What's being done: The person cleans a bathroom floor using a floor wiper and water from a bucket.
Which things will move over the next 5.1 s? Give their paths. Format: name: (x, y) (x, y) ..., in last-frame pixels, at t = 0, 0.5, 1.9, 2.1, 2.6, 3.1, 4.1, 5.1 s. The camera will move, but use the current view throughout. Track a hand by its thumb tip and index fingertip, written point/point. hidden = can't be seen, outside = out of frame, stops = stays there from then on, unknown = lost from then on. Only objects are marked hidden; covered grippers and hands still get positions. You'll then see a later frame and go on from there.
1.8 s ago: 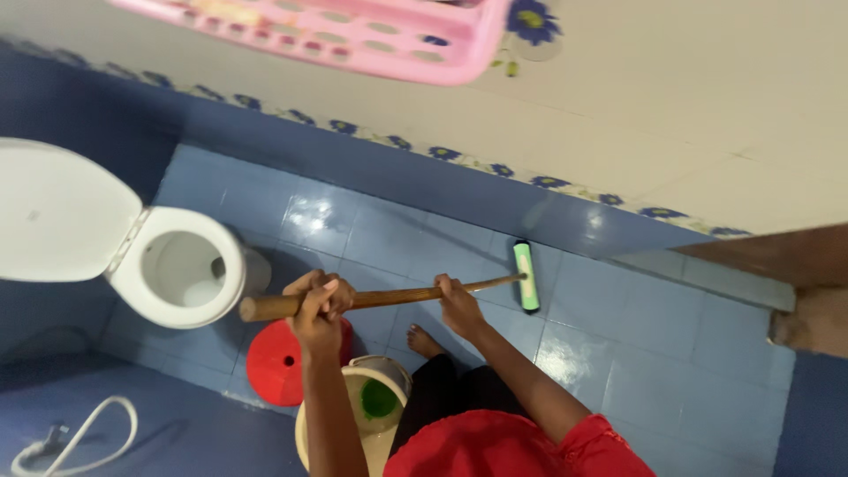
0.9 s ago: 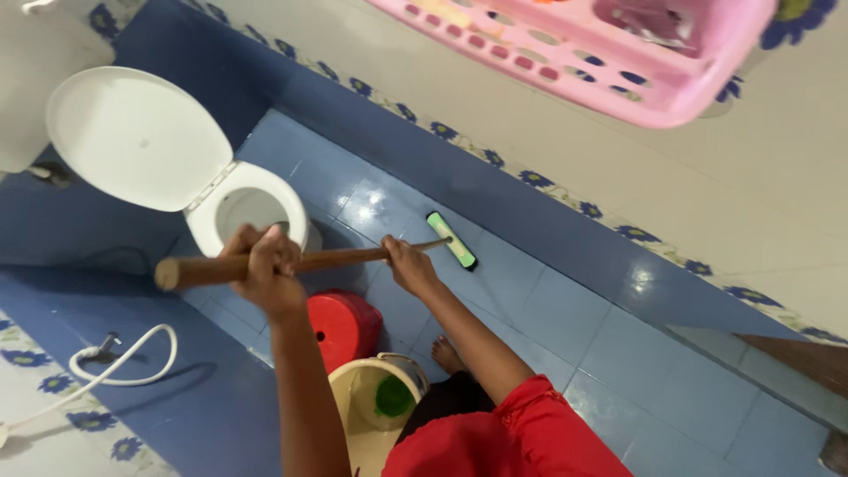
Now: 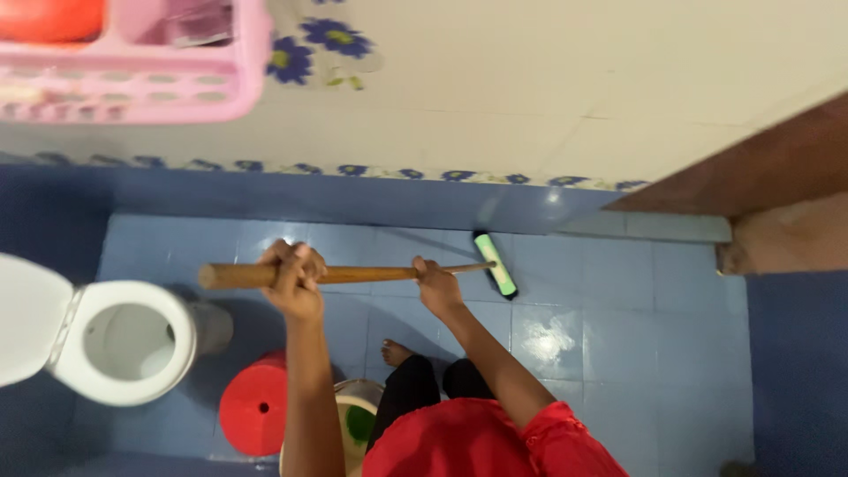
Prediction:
green floor wiper with wooden handle: (401, 273) (549, 305) (640, 334) (666, 331) (723, 322) (740, 316) (708, 294) (719, 288)
left hand: (299, 250)/(296, 275) (502, 304)/(486, 318) (608, 385)/(590, 378) (635, 376)/(618, 369) (716, 356)/(693, 350) (731, 339)/(706, 333) (681, 315)/(657, 307) (748, 292)/(720, 275)
right hand: (419, 278)/(419, 267) (542, 307)/(548, 296) (588, 321)/(588, 337) (607, 320)/(607, 329) (650, 312)/(651, 316) (652, 305)/(655, 304) (634, 283)/(633, 284) (673, 273)/(678, 275)

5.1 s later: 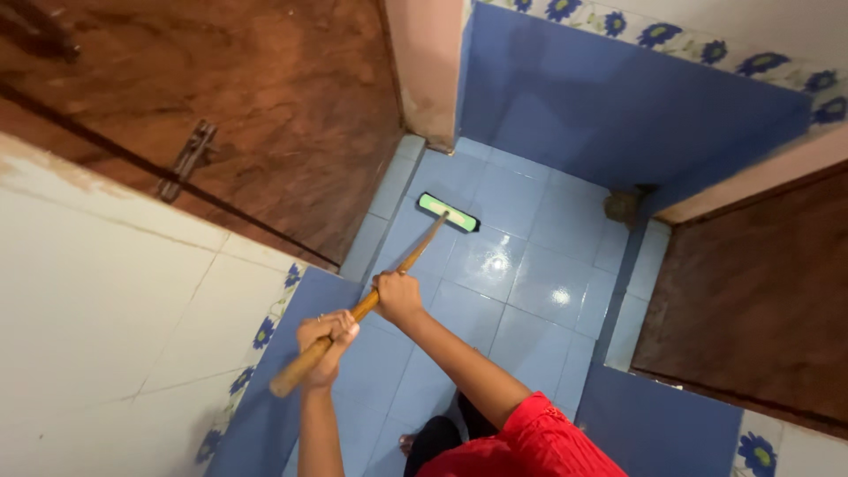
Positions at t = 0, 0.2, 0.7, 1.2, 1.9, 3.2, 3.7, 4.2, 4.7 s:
green floor wiper with wooden handle: (378, 294) (407, 292) (530, 297) (407, 284) (413, 239) (463, 218) (467, 200) (444, 180) (462, 108)
left hand: (354, 327)/(331, 346) (377, 304)/(360, 323) (509, 317)/(490, 322) (370, 306)/(354, 323) (370, 290)/(347, 298) (442, 260)/(421, 270) (455, 243)/(441, 255) (448, 173)/(430, 186) (433, 117)/(425, 122)
right hand: (372, 294)/(376, 289) (406, 288)/(412, 288) (513, 294)/(520, 297) (403, 279)/(409, 280) (396, 259)/(405, 262) (439, 245)/(448, 247) (443, 236)/(452, 237) (428, 193)/(437, 192) (429, 149)/(437, 151)

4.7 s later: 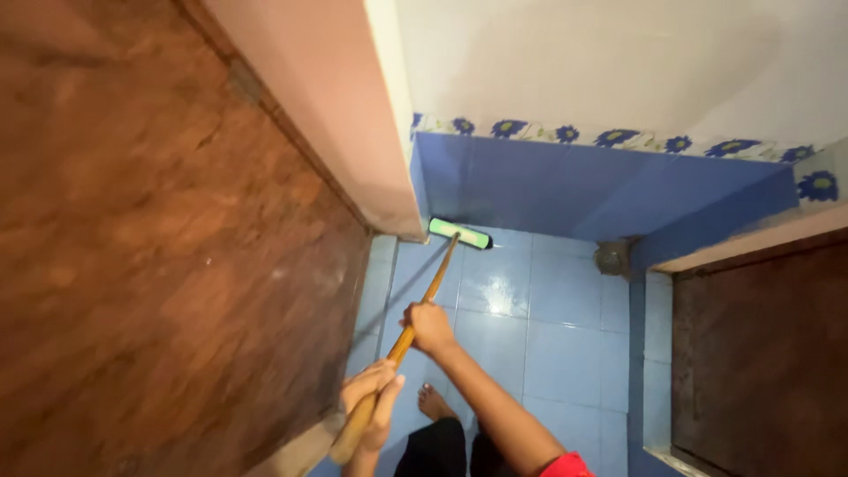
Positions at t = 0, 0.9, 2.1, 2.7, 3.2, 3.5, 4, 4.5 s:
green floor wiper with wooden handle: (427, 299) (582, 313) (484, 305) (513, 339) (408, 341) (417, 372) (546, 426) (641, 433)
left hand: (397, 376)/(388, 384) (569, 331)/(553, 343) (454, 315)/(449, 332) (503, 379)/(484, 383) (392, 392)/(378, 414) (401, 423)/(402, 427) (520, 424)/(525, 431) outside
right hand: (402, 325)/(411, 324) (560, 307)/(567, 313) (479, 311)/(483, 300) (493, 327)/(501, 326) (392, 339)/(401, 337) (401, 379)/(412, 370) (521, 409)/(528, 412) (599, 393)/(604, 400)

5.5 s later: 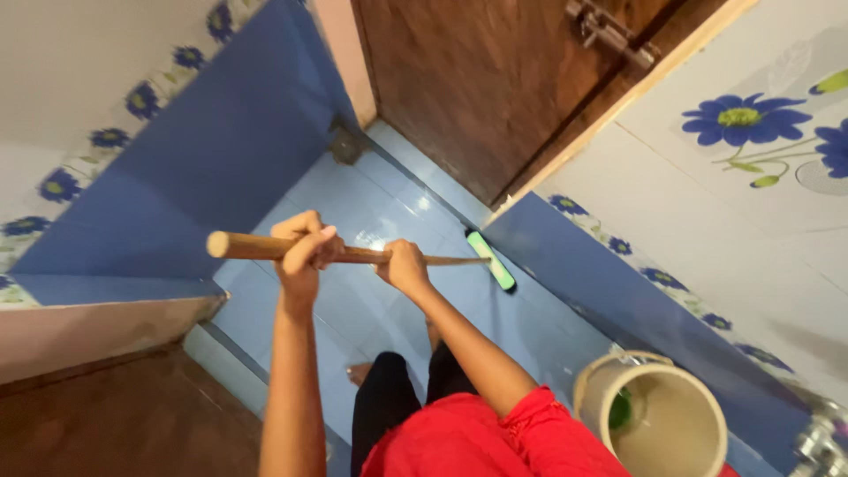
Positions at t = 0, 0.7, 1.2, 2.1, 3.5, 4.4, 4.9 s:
green floor wiper with wooden handle: (376, 257) (294, 308) (450, 380) (265, 352) outside outside outside
left hand: (326, 231)/(309, 254) (222, 318)/(206, 339) (420, 395)/(400, 391) (203, 403)/(185, 428) outside outside outside
right hand: (378, 260)/(384, 262) (298, 300)/(310, 294) (452, 355)/(459, 369) (272, 331)/(285, 332) outside (385, 465)/(382, 454) (389, 472)/(386, 456)

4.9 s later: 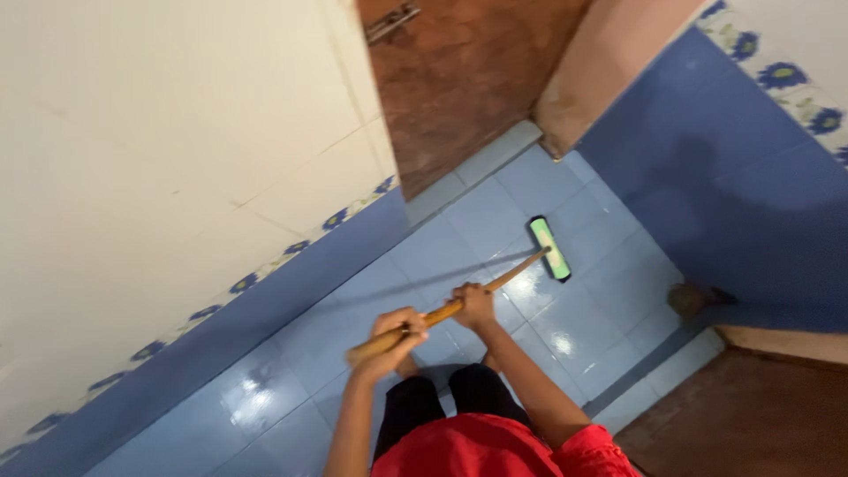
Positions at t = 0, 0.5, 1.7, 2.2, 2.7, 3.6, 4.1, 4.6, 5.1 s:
green floor wiper with wooden handle: (457, 305) (220, 444) (464, 280) (434, 329) (332, 453) (370, 384) (395, 380) (384, 365) (401, 336)
left hand: (427, 334)/(418, 333) outside (426, 308)/(426, 332) (385, 373)/(389, 400) outside (305, 444)/(311, 471) (324, 406)/(324, 441) (328, 402)/(328, 439) (348, 355)/(344, 392)
right hand: (444, 302)/(455, 302) (246, 448)/(241, 438) (453, 282)/(460, 282) (424, 325)/(432, 325) (343, 442)/(340, 438) (380, 376)/(375, 373) (402, 368)/(402, 366) (391, 353)/(391, 353) (396, 328)/(412, 328)

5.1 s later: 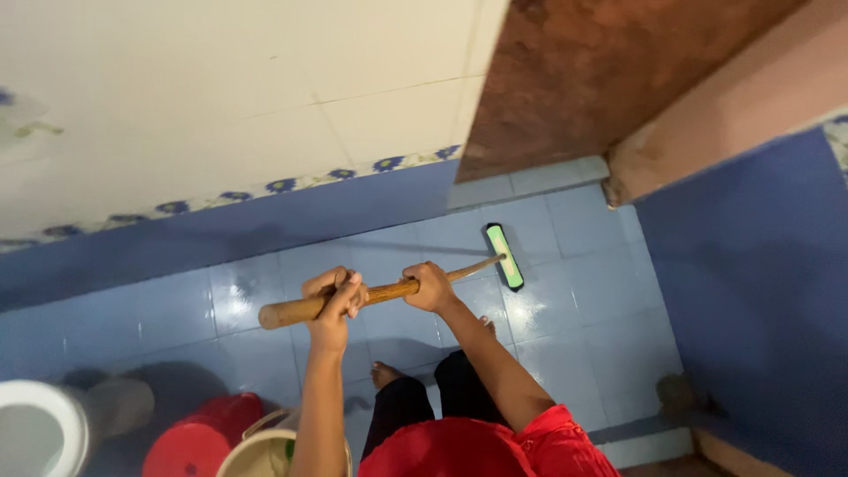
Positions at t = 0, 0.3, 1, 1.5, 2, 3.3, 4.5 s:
green floor wiper with wooden handle: (405, 288) (488, 278) (598, 275) (593, 262) (592, 260) (609, 252) (553, 294)
left hand: (356, 275)/(338, 306) (455, 265)/(450, 281) (589, 281)/(576, 286) (568, 266)/(557, 276) (577, 242)/(562, 258) (604, 252)/(585, 261) (538, 311)/(526, 318)
right hand: (400, 283)/(414, 289) (477, 274)/(480, 273) (582, 274)/(584, 264) (563, 269)/(570, 240) (572, 260)/(575, 258) (585, 257)/(592, 255) (544, 287)/(545, 284)

